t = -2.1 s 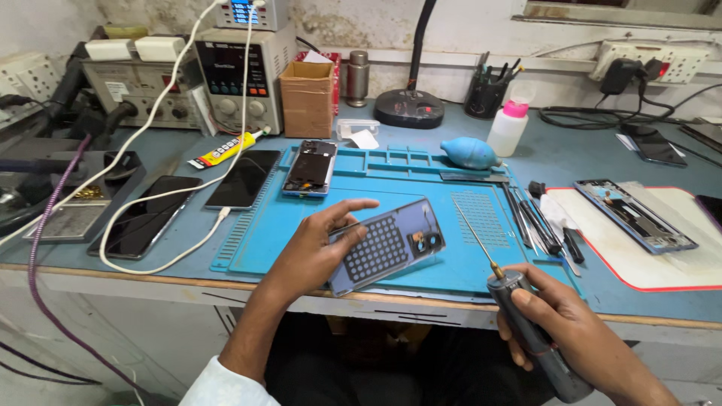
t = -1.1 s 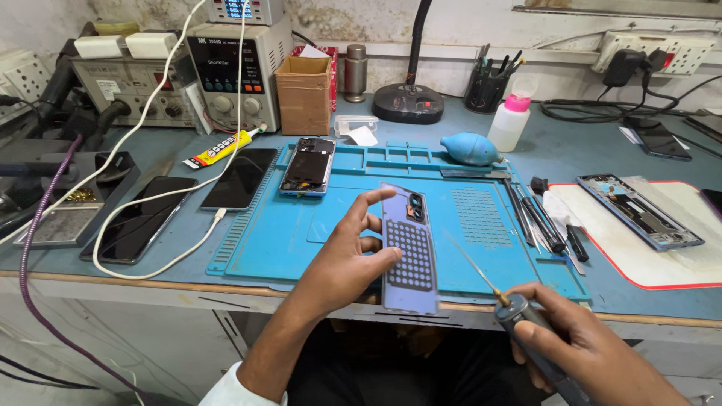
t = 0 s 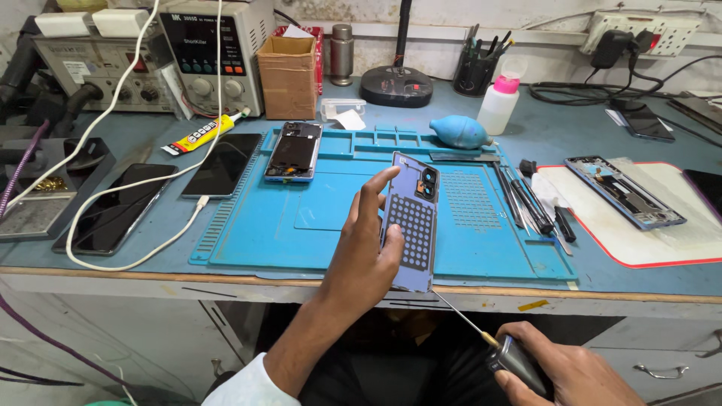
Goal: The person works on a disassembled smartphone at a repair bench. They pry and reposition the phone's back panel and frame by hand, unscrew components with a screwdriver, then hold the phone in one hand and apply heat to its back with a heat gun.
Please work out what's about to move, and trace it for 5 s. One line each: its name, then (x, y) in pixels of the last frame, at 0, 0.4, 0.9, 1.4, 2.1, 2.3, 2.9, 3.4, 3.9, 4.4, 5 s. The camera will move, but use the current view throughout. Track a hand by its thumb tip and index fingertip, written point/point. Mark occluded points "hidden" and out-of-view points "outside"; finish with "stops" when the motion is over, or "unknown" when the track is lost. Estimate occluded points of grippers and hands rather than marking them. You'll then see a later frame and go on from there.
purple phone back panel: (411, 226) (409, 223) (407, 220) (408, 220) (406, 221) (404, 220) (410, 225) (420, 222) (428, 223) stops
dark electric rotary tool with thin shaft: (520, 369) (533, 364) (526, 358) (532, 356) (516, 363) (508, 365) (499, 360) (518, 363) (513, 370) stops
left hand: (395, 229)/(394, 168) (392, 226)/(396, 166) (392, 227)/(396, 171) (389, 228)/(394, 172) (389, 224)/(392, 167) (389, 222)/(385, 169) (392, 216)/(402, 181) (420, 237)/(412, 175) stops
right hand: (504, 376)/(504, 336) (516, 374)/(517, 332) (507, 370)/(511, 335) (512, 371)/(517, 323) (498, 374)/(500, 336) (489, 371)/(492, 333) (481, 366)/(485, 325) (501, 374)/(507, 334) (496, 381)/(503, 342) stops

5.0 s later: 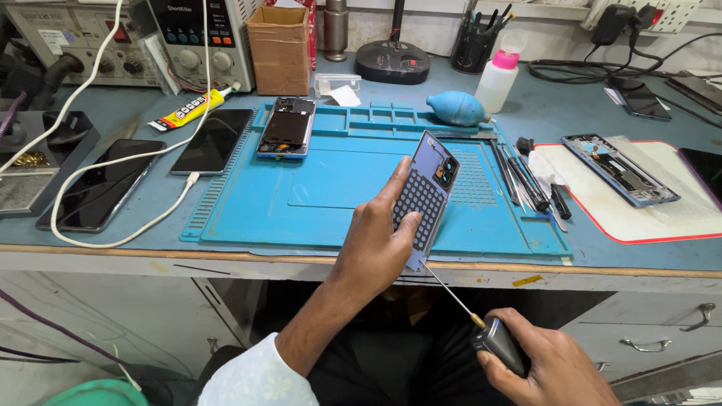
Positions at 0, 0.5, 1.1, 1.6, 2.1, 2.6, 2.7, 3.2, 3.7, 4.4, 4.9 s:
purple phone back panel: (424, 200) (422, 199) (421, 197) (420, 198) (420, 198) (420, 198) (420, 197) (420, 196) (420, 196) (401, 175) (398, 182)
dark electric rotary tool with thin shaft: (502, 347) (505, 352) (498, 353) (494, 355) (492, 358) (488, 359) (488, 359) (485, 359) (482, 360) (490, 340) (495, 346)
left hand: (418, 212)/(402, 151) (416, 210)/(401, 147) (411, 214)/(397, 153) (410, 213)/(395, 151) (409, 213)/(394, 152) (410, 212)/(395, 149) (408, 215)/(395, 152) (409, 212)/(394, 148) (408, 212)/(395, 149) (397, 191)/(391, 165) (376, 183)/(404, 169)
right hand: (485, 359)/(491, 323) (487, 364)/(493, 323) (479, 363)/(483, 329) (477, 364)/(481, 333) (470, 365)/(477, 331) (468, 364)/(473, 332) (467, 364)/(472, 330) (464, 365)/(468, 333) (462, 367)/(465, 338) (477, 346)/(479, 311) (480, 346)/(481, 319)

